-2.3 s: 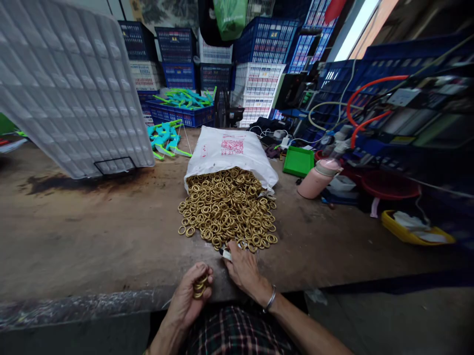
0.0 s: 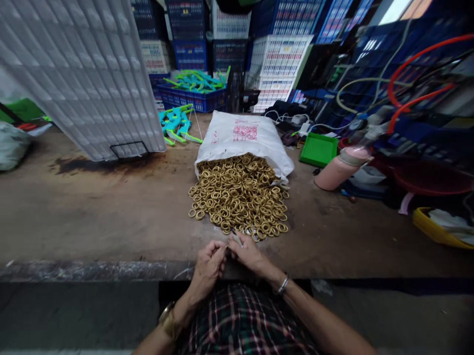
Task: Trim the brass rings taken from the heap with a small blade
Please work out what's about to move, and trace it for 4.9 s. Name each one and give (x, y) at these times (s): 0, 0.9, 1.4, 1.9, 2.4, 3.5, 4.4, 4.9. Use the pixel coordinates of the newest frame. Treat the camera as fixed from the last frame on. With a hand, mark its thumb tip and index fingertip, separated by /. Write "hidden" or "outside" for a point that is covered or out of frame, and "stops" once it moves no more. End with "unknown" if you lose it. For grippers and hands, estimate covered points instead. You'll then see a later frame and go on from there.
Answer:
small blade with white handle: (237, 239) (235, 239) (228, 251) (231, 237) (230, 229) (234, 236) (229, 236) (228, 239)
left hand: (227, 246)/(227, 254) (221, 246)/(221, 255) (220, 246)/(220, 254) (215, 249)/(216, 258) (213, 250)/(217, 249) (223, 240)/(223, 245) (220, 245)/(220, 252) (216, 246)/(216, 252)
right hand: (227, 241)/(230, 247) (228, 240)/(229, 249) (233, 256)/(227, 254) (233, 239)/(231, 235) (232, 231)/(230, 228) (226, 235)/(229, 246) (221, 237)/(224, 244) (227, 242)/(225, 247)

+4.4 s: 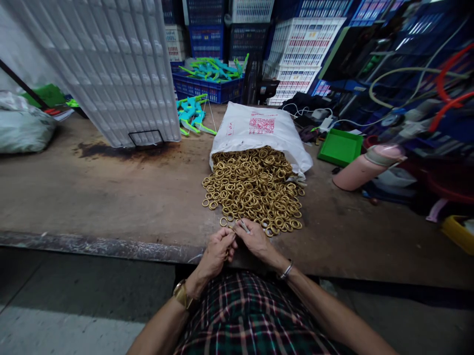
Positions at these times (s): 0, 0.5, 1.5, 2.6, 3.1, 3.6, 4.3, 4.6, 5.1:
small blade with white handle: (244, 226) (242, 229) (239, 228) (240, 229) (244, 228) (247, 228) (248, 225) (250, 227) (246, 236)
left hand: (236, 233)/(234, 240) (232, 234)/(231, 240) (224, 226)/(227, 235) (234, 233)/(230, 238) unknown

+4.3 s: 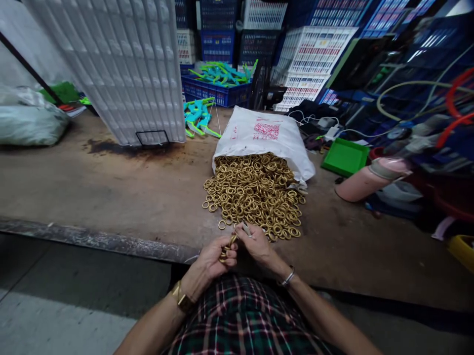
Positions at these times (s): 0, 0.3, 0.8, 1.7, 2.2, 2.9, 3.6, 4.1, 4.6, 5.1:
small blade with white handle: (246, 230) (248, 232) (243, 240) (236, 246) (235, 245) (234, 248) (229, 244) (235, 239) (251, 227) (252, 230)
bunch of brass rings: (224, 254) (222, 256) (223, 258) (220, 257) (219, 259) (218, 261) (194, 254) (206, 255) (222, 255) (226, 255)
brass ring: (233, 239) (233, 238) (231, 240) (228, 242) (227, 242) (226, 243) (201, 241) hidden hidden hidden
right hand: (236, 229)/(237, 236) (238, 231)/(237, 239) (232, 240)/(229, 242) (242, 250)/(234, 248) (243, 248)/(235, 245) (240, 250)/(231, 246) (230, 250)/(227, 240) (238, 243)/(233, 237) (241, 227)/(239, 230) (240, 230)/(238, 232)

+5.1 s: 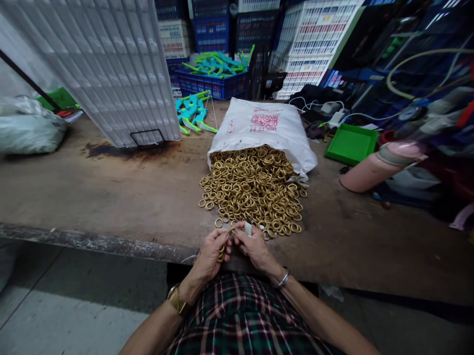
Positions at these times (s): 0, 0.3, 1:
small blade with white handle: (247, 228) (242, 230) (239, 241)
right hand: (235, 229)/(233, 230) (231, 231)/(232, 240) (235, 241)/(233, 248)

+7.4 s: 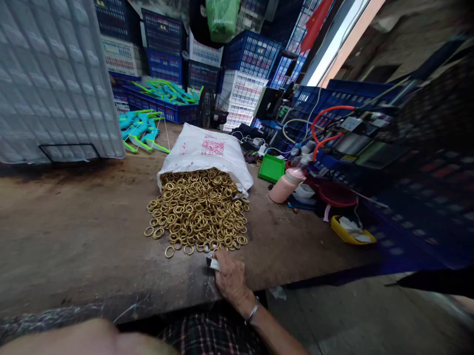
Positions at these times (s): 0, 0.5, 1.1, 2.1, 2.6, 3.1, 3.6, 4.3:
small blade with white handle: (213, 263) (213, 261) (215, 252) (206, 256) (195, 269) (194, 272) (187, 251) (192, 257)
brass ring: hidden hidden (200, 266) (193, 268) (187, 270) (184, 274) (162, 282) (156, 293)
right hand: (223, 267)/(214, 260) (222, 266)/(215, 260) (203, 259)/(205, 263) (197, 260)/(197, 265) (201, 278)/(192, 277) (199, 276)/(191, 276) (192, 254)/(191, 249) (194, 259)/(193, 255)

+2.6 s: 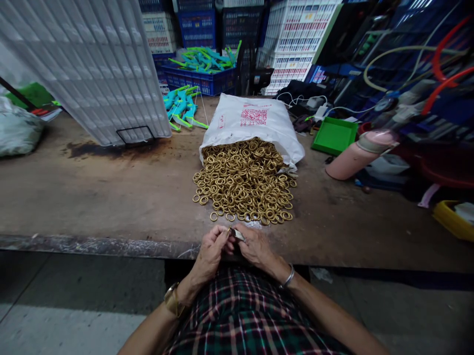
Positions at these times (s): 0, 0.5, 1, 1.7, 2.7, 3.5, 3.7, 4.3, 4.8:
small blade with white handle: (237, 234) (236, 236) (229, 218) (234, 224) (233, 224) (228, 234) (227, 224) (221, 213) (221, 215)
brass ring: (230, 233) (228, 235) (211, 238) (206, 245) hidden hidden hidden (205, 241) hidden
brass ring: hidden hidden hidden hidden (223, 231) (221, 229) (225, 238) (202, 249) (201, 240)
left hand: (229, 231)/(231, 236) (231, 239)/(232, 249) (210, 229)/(212, 234) (213, 228)/(210, 235) (222, 228)/(223, 239) (220, 230)/(220, 240) (223, 237)/(224, 247) (208, 231)/(210, 234) (206, 222)/(207, 225)
right hand: (243, 242)/(234, 240) (241, 240)/(234, 239) (233, 221)/(232, 217) (235, 226)/(234, 222) (225, 224)/(230, 233) (233, 238)/(226, 236) (232, 229)/(228, 228) (224, 216)/(223, 210) (224, 218)/(221, 215)

